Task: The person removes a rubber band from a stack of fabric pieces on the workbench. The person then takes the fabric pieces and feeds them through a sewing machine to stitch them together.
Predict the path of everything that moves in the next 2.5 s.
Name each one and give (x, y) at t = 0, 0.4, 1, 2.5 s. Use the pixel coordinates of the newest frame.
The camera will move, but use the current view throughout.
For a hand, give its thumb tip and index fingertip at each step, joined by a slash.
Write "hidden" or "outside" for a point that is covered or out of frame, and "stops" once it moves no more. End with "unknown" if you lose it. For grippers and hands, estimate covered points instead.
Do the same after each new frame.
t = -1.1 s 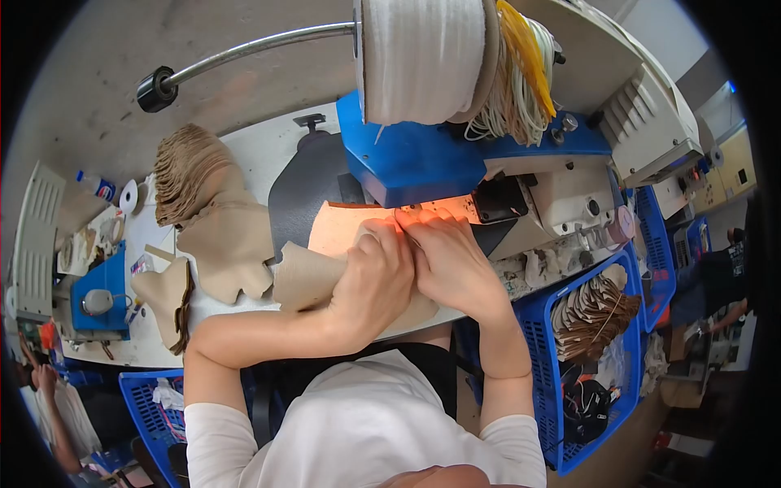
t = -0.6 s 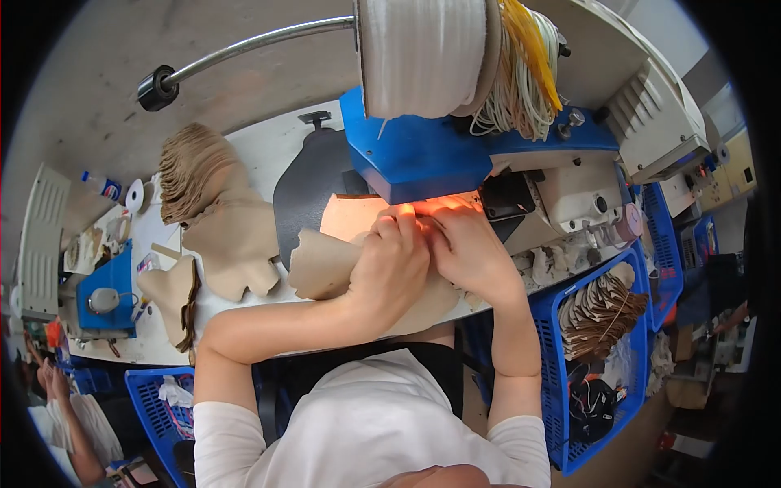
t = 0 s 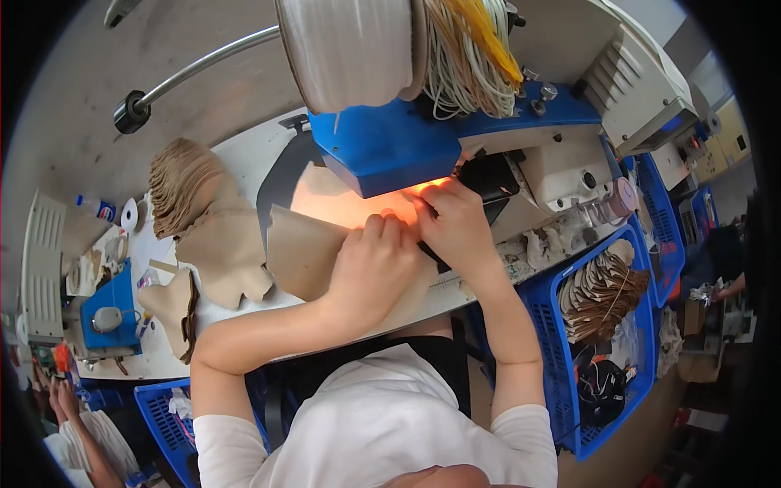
beige fabric piece: (332, 237) (295, 188) (290, 163) (323, 249)
left hand: (394, 252)/(390, 243) (362, 228)/(358, 211) (339, 207)/(353, 199) (394, 234)/(377, 221)
right hand: (421, 202)/(412, 192) (401, 211)/(397, 208) (418, 227)/(411, 220) (416, 212)/(417, 207)

